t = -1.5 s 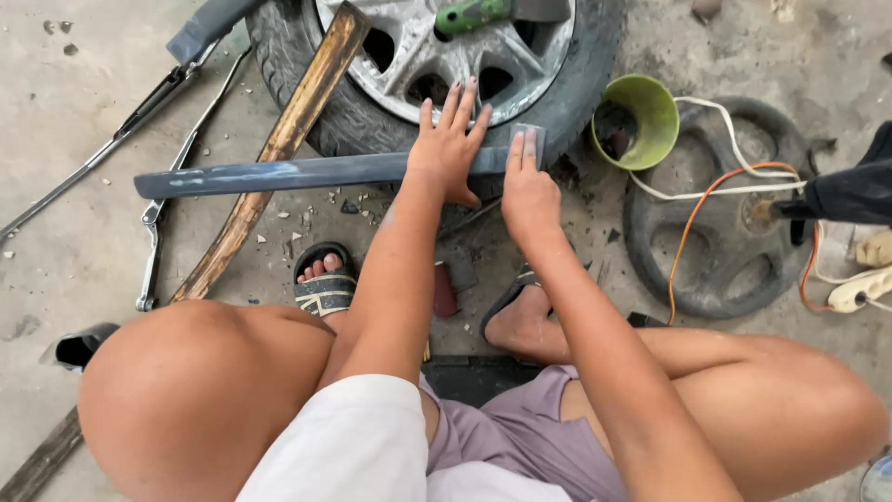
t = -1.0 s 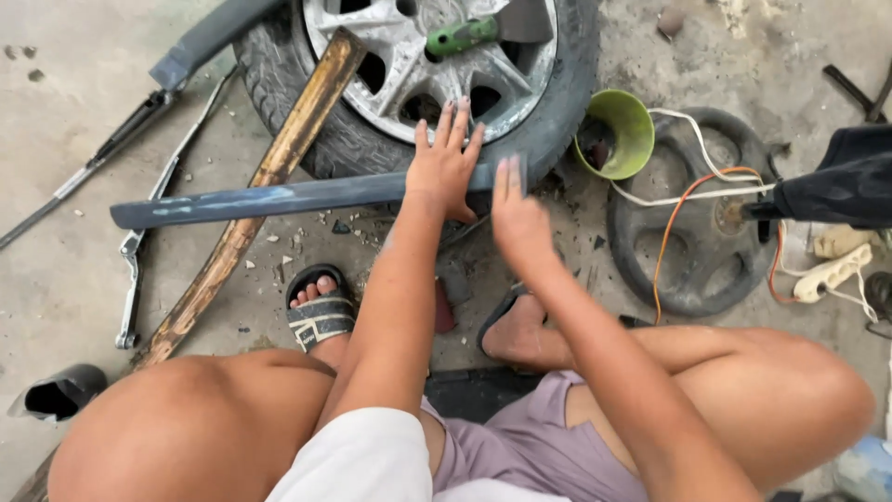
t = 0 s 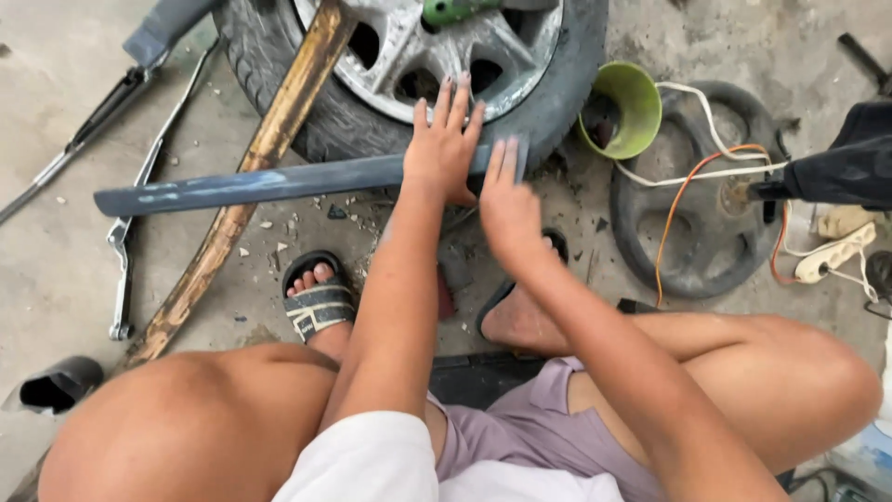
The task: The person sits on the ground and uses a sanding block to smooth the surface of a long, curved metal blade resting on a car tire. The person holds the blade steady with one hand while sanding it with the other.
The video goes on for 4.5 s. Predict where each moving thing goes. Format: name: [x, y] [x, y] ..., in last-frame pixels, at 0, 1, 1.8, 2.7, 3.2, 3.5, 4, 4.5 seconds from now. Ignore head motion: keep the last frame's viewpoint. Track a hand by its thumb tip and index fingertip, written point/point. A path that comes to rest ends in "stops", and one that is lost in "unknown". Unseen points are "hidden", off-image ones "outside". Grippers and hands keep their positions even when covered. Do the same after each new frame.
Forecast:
gray sanding block: [509, 159] [515, 148] [504, 176] [507, 176] [521, 137] [580, 126] [536, 165] [514, 169]
right hand: [503, 188]/[504, 143] [512, 179]/[509, 133] [498, 204]/[499, 163] [496, 204]/[501, 161] [515, 174]/[513, 121] [586, 137]/[586, 111] [534, 176]/[536, 152] [509, 168]/[514, 144]

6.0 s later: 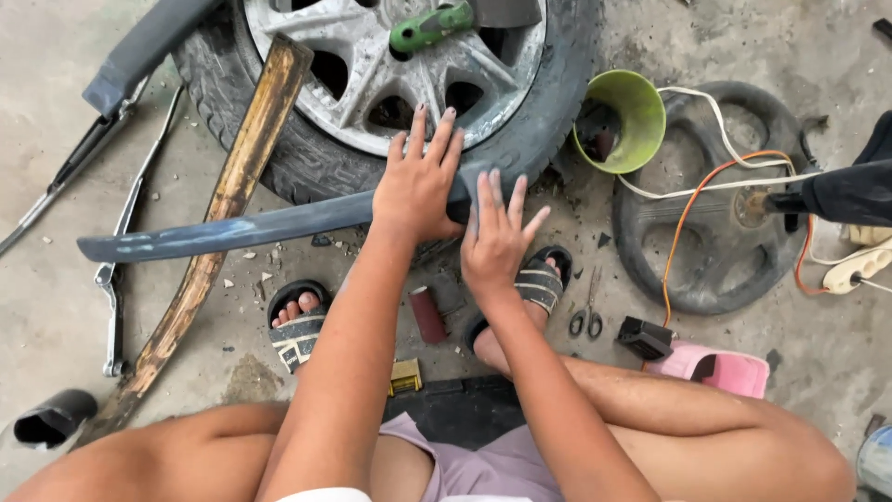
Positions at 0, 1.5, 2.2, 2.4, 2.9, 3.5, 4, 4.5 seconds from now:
gray sanding block: [481, 192] [512, 181] [490, 196] [505, 166] [506, 163] [497, 169] [503, 175] [497, 181]
right hand: [476, 211]/[484, 176] [519, 189]/[526, 161] [479, 184]/[498, 201] [494, 145]/[517, 174] [499, 147]/[512, 175] [487, 149]/[500, 172] [494, 154]/[509, 179] [489, 160]/[501, 184]

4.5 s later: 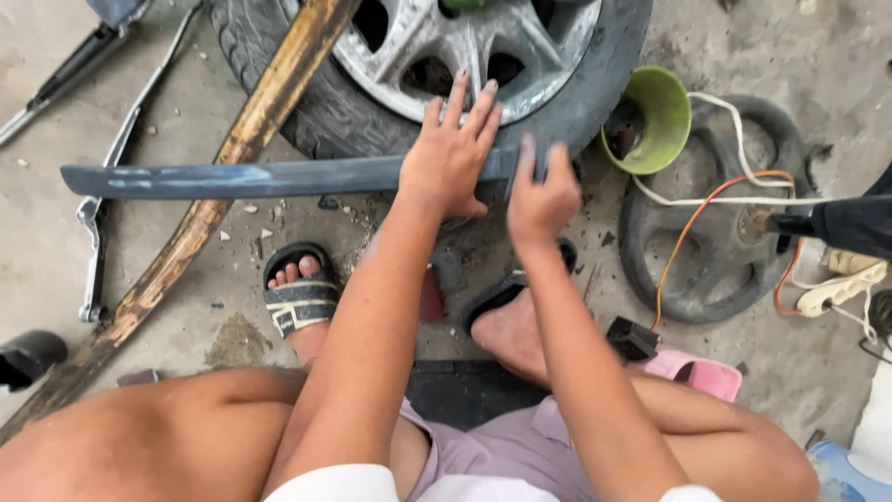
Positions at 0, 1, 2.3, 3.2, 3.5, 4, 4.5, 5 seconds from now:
gray sanding block: [534, 165] [556, 156] [532, 142] [527, 160] [523, 122] [525, 163] [531, 128] [523, 144]
left hand: [486, 212]/[502, 103] [488, 214]/[502, 104] [486, 212]/[505, 104] [487, 203]/[482, 137] [488, 202]/[484, 146] [491, 204]/[485, 148] [491, 208]/[490, 150] [492, 207]/[481, 152]
right hand: [529, 141]/[537, 168] [563, 143]/[564, 145] [518, 120]/[535, 138] [521, 138]/[532, 161] [514, 100]/[531, 125] [519, 138]/[529, 168] [519, 112]/[539, 130] [512, 125]/[527, 151]

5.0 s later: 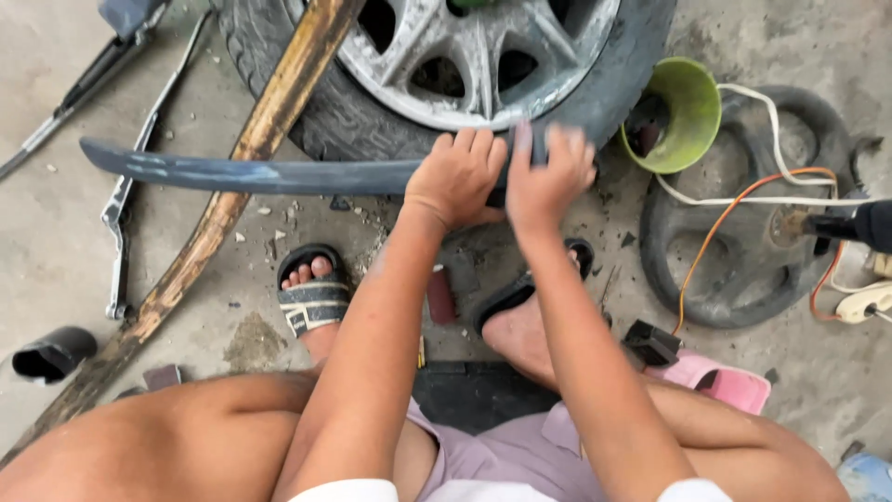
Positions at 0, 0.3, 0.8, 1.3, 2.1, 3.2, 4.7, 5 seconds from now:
gray sanding block: [532, 146] [535, 134] [534, 163] [545, 103] [546, 158] [532, 105] [586, 104] [572, 186]
right hand: [521, 127]/[538, 154] [521, 114]/[541, 140] [525, 144]/[541, 171] [538, 83]/[555, 113] [544, 129]/[554, 151] [522, 81]/[543, 110] [592, 67]/[601, 96] [585, 155]/[587, 158]

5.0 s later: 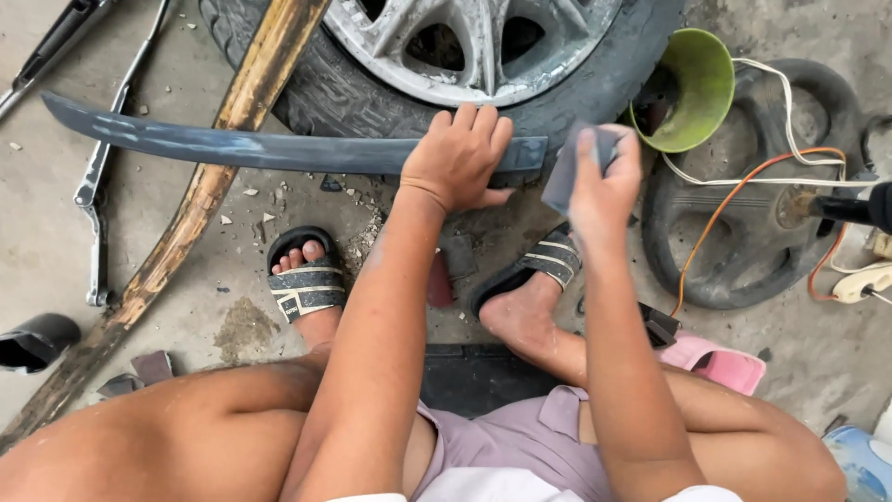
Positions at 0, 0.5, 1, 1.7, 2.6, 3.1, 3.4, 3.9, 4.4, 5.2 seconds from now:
gray sanding block: [578, 167] [546, 183] [556, 180] [571, 141] [552, 140] [560, 133] [553, 133] [547, 132] [540, 131] [585, 120]
right hand: [593, 134]/[595, 137] [541, 162]/[584, 144] [546, 159]/[546, 179] [555, 125]/[568, 150] [545, 120]/[552, 149] [554, 114]/[569, 148] [547, 115]/[558, 148] [542, 116]/[552, 150] [531, 114]/[547, 142] [572, 98]/[590, 126]

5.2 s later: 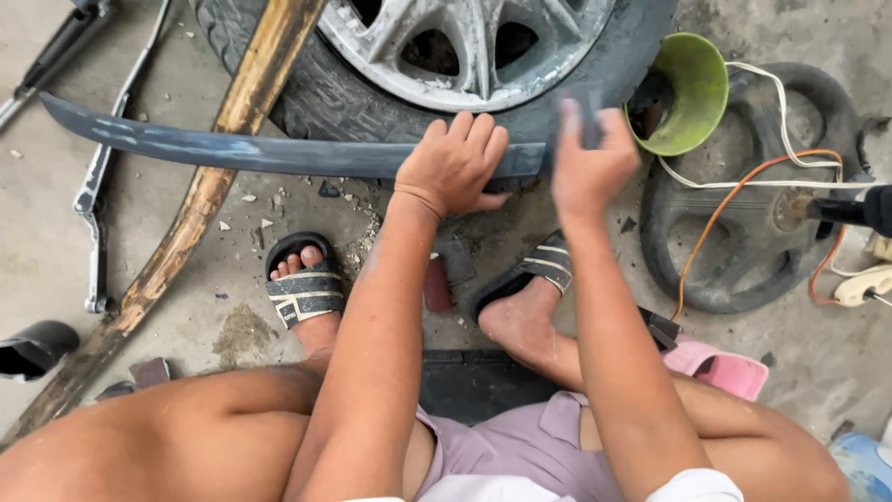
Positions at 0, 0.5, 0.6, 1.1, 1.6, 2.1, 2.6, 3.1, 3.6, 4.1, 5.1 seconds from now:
gray sanding block: [578, 123] [588, 165] [583, 167] [567, 175] [559, 135] [558, 169] [550, 127] [542, 126] [537, 150] [534, 114] [532, 113]
right hand: [565, 101]/[583, 129] [598, 150]/[595, 155] [594, 152]/[586, 155] [573, 158]/[568, 159] [550, 121]/[565, 125] [551, 155]/[570, 163] [544, 105]/[560, 122] [533, 111]/[554, 137] [530, 130]/[548, 153] [524, 100]/[541, 115] [520, 106]/[544, 124]

